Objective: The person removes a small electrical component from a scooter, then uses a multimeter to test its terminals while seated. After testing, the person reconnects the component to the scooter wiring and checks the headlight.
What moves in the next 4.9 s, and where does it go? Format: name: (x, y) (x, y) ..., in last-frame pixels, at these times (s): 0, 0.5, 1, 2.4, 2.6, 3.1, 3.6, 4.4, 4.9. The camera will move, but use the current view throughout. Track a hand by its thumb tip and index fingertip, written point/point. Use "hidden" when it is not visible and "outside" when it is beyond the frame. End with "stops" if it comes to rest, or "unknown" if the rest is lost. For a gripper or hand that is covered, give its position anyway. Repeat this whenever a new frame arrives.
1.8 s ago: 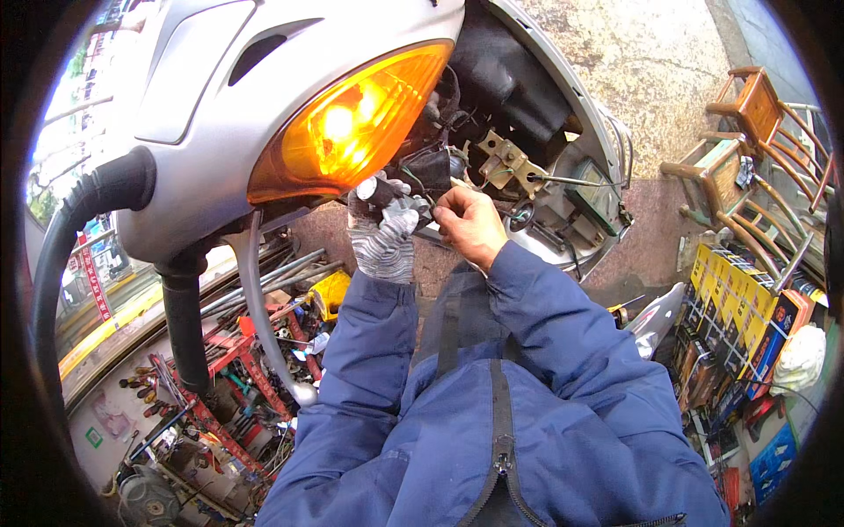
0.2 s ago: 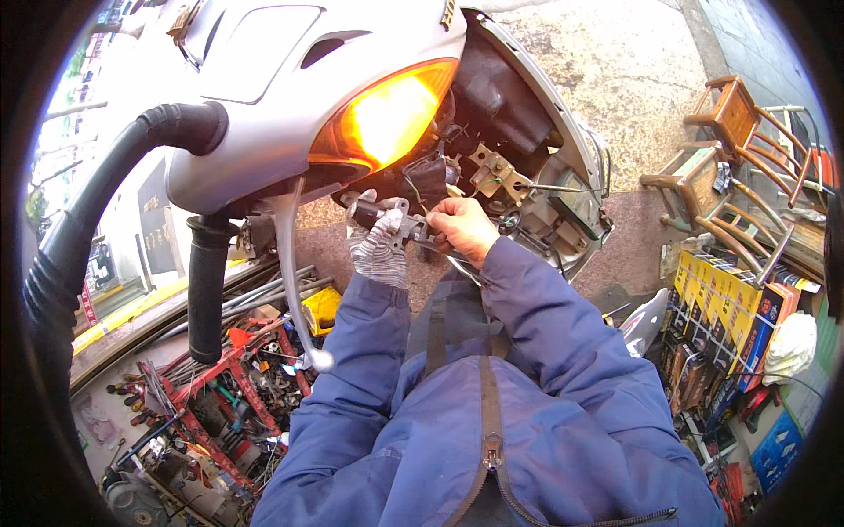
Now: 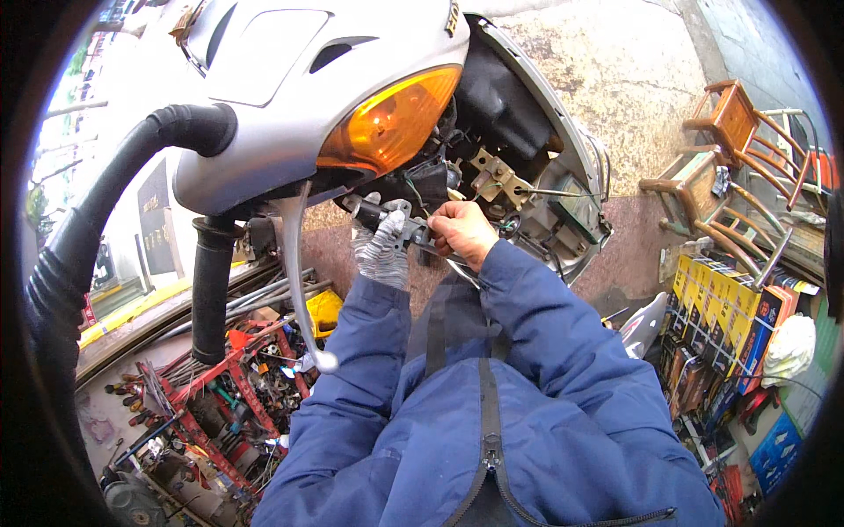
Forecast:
metal and black ignition switch: (396, 224) (396, 224) (393, 224) (386, 224) (386, 223) (382, 229) (406, 266) (417, 316) (354, 360)
thin green wire: (417, 195) (418, 196) (420, 197) (421, 196) (420, 197) (422, 193) (441, 191) (441, 191) hidden
left hand: (396, 216)/(375, 196) (399, 214)/(377, 193) (386, 218)/(378, 191) (356, 221)/(377, 184) (356, 213)/(379, 186) (350, 213)/(374, 190) (383, 247)/(402, 235) (399, 288)/(416, 287) (321, 341)/(341, 345)
right hand: (427, 219)/(428, 226) (432, 218)/(431, 223) (436, 210)/(438, 215) (423, 223)/(424, 227) (420, 226)/(422, 228) (426, 223)/(425, 224) (600, 234)/(612, 224) (562, 265)/(566, 262) (379, 367)/(377, 343)

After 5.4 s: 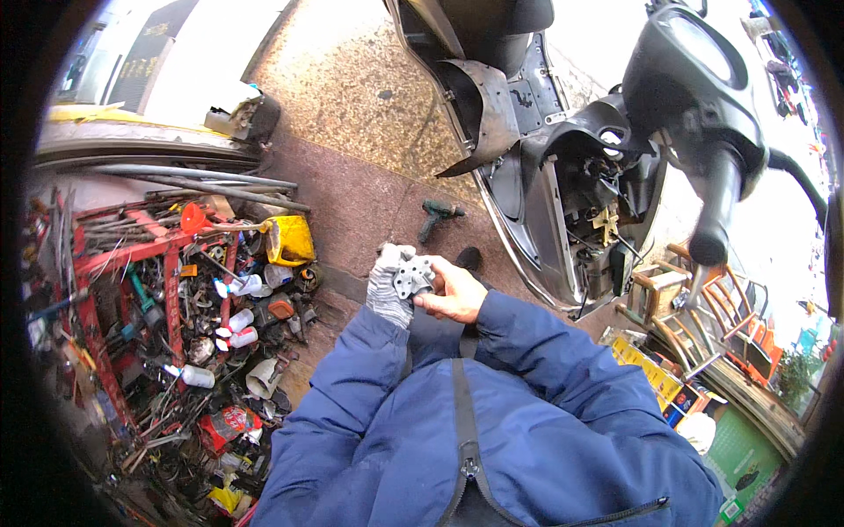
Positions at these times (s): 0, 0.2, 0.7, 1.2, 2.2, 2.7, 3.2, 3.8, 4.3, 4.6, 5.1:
metal and black ignition switch: (413, 277) (401, 264) (365, 234) (394, 210) (517, 377) (543, 402) (514, 365) (525, 351) (505, 351) (501, 335) (501, 333)
bunch of keys: hidden hidden (499, 177) (477, 204) (524, 387) (555, 423) (511, 401) (546, 446) (520, 422) (514, 401) (513, 392)
left hand: (389, 242)/(404, 251) (396, 238)/(385, 258) (379, 234)/(375, 235) (406, 212)/(411, 205) (519, 403)/(533, 380) (530, 417)/(556, 414) (502, 380)/(522, 371) (520, 360)/(532, 358) (497, 359)/(515, 345) (493, 348)/(507, 330) (500, 340)/(509, 325)
right hand: (421, 305)/(415, 265) (456, 231)/(456, 225) (497, 178)/(507, 179) (470, 221)/(471, 225) (513, 399)/(516, 374) (552, 434)/(562, 413) (517, 402)/(515, 391) (554, 453)/(553, 447) (538, 422)/(537, 424) (523, 409)/(522, 409) (522, 396)/(517, 395)

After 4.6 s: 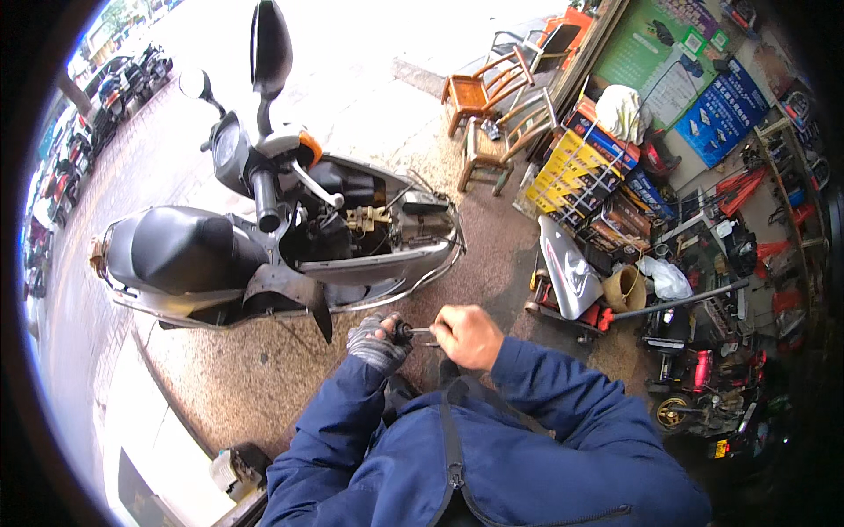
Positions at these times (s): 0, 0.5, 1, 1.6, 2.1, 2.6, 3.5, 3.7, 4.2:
metal and black ignition switch: (398, 331) (400, 330) (378, 332) (361, 318) (386, 296) (408, 275) (455, 248) (475, 223) (512, 150)
bunch of keys: (427, 333) (423, 332) (398, 352) (406, 342) (421, 331) (437, 316) (481, 260) (492, 235) (522, 161)
green digital multimeter: (425, 206) (425, 206) (425, 206) (425, 206) (425, 206) (425, 206) (441, 202) (467, 189) (500, 126)
red and black test leads: (403, 193) (403, 193) (403, 193) (403, 193) (403, 193) (403, 193) (403, 193) (422, 176) (467, 128)
left hand: (407, 339)/(397, 325) (405, 332)/(396, 322) (363, 306)/(371, 311) (332, 293)/(326, 288) (362, 264)/(371, 263) (388, 257)/(400, 256) (441, 237)/(441, 241) (464, 212)/(460, 215) (511, 137)/(498, 141)
right hand: (434, 327)/(442, 326) (424, 327)/(432, 328) (403, 361)/(401, 349) (399, 352)/(402, 348) (418, 347)/(422, 327) (459, 258)/(462, 256) (463, 212)/(452, 197) (489, 203)/(480, 188) (519, 148)/(517, 131)

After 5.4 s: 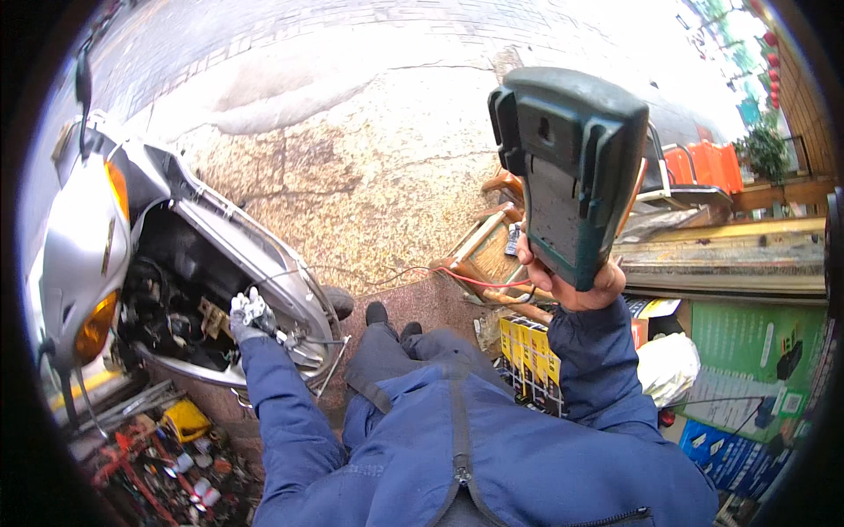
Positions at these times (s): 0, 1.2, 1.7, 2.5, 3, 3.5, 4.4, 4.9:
metal and black ignition switch: (255, 310) (496, 83) (461, 47) (476, 51) (461, 86) (391, 129) (446, 115) (446, 104)
bunch of keys: hidden (496, 112) (460, 61) (485, 61) (477, 99) (429, 137) (472, 119) (470, 110)
green digital multimeter: (570, 171) (502, 50) (461, 19) (466, 24) (443, 63) (355, 114) (418, 102) (420, 91)
red and black test leads: (429, 271) hidden hidden hidden (477, 61) (415, 85) (447, 107) (439, 104)
left hand: (235, 306)/(241, 290) (498, 54)/(495, 63) (465, 28)/(465, 37) (470, 31)/(460, 36) (446, 65)/(439, 69) (370, 111)/(352, 115) (428, 106)/(410, 102) (430, 94)/(419, 89)
right hand: (615, 274)/(541, 215) (520, 87)/(541, 56) (483, 35)/(494, 22) (493, 32)/(485, 26) (465, 48)/(447, 42) (442, 79)/(441, 81) (541, 143)/(538, 143) (509, 134)/(506, 134)

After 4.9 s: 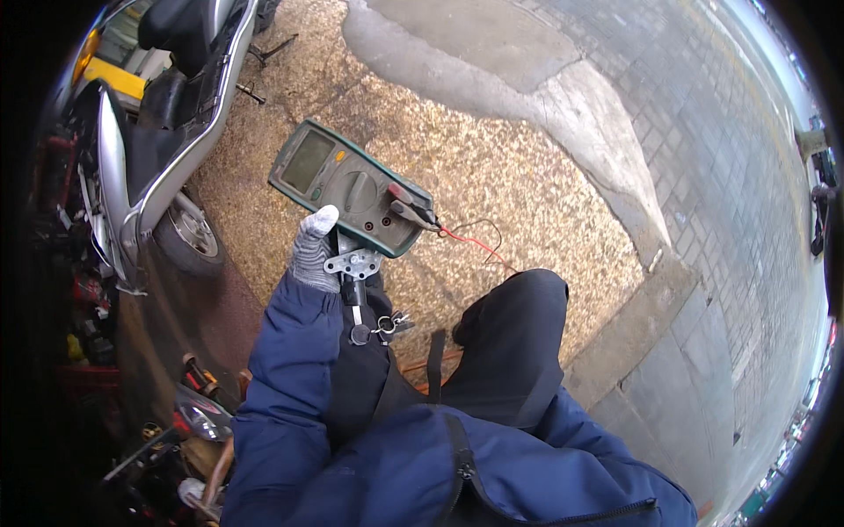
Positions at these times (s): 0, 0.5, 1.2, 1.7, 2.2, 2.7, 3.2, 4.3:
metal and black ignition switch: (353, 266) (370, 325) (295, 336) (298, 342) (268, 366) (216, 405) (273, 435) (284, 415)
bunch of keys: (374, 331) (392, 399) (325, 392) (331, 400) (298, 416) (251, 429) (312, 442) hidden
green digital multimeter: (351, 188) (372, 236) (263, 262) (275, 265) (245, 308) (181, 377) (239, 424) (261, 395)
red and black test leads: (471, 238) (463, 277) (431, 230) (469, 241) (385, 252) (261, 275) (295, 306) (280, 311)
left hand: (322, 216)/(371, 182) (349, 270)/(377, 226) (250, 302)/(285, 267) (256, 300)/(279, 297) (236, 337)/(255, 332) (186, 399)/(188, 363) (242, 430)/(248, 422) (252, 403)/(268, 403)
right hand: (541, 366)/(544, 359) (451, 294)/(451, 280) (496, 197)/(497, 210) (566, 214)/(566, 233) (512, 179)/(514, 205) (434, 89)/(457, 108) (419, 86)/(444, 102) (260, 242)/(284, 244)

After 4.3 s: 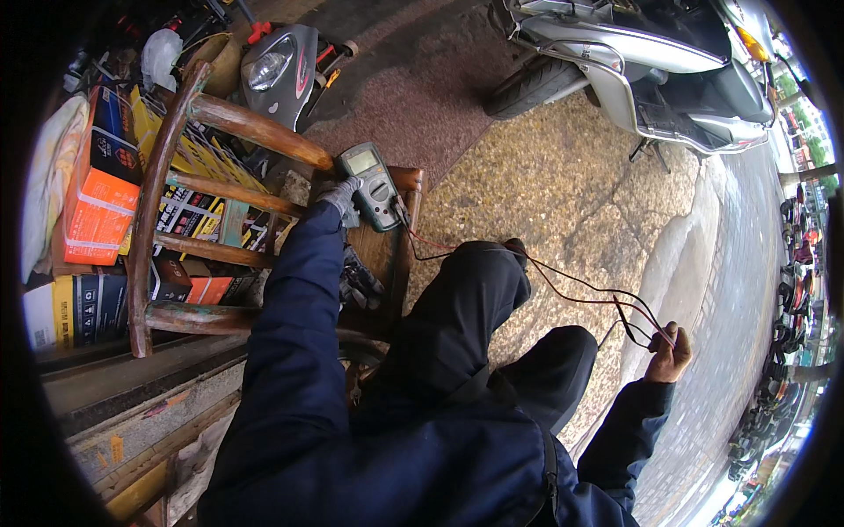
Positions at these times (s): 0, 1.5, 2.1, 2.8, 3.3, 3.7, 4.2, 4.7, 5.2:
metal and black ignition switch: (346, 217) hidden hidden (531, 339) (581, 332) (591, 302) (589, 262) (578, 256) (534, 241)
bunch of keys: hidden hidden hidden (485, 393) (545, 408) (577, 382) (576, 320) (548, 306) (539, 300)
red and black test leads: (567, 282) (567, 288) (564, 283) (594, 244) (608, 247) (587, 227) (580, 187) (577, 183) (518, 182)
left hand: (360, 174)/(354, 190) (358, 174)/(352, 191) (356, 175)/(348, 190) (566, 287)/(584, 270) (615, 261)/(625, 279) (603, 222)/(616, 258) (590, 186)/(605, 217) (577, 193)/(593, 221) (528, 179)/(532, 211)
right hand: (672, 324)/(660, 333) (665, 327)/(652, 336) (661, 320)/(648, 329) (599, 269)/(603, 276) (574, 390)/(575, 368) (571, 385)/(562, 380) (574, 315)/(564, 319) (543, 301)/(536, 303) (532, 297)/(531, 298)

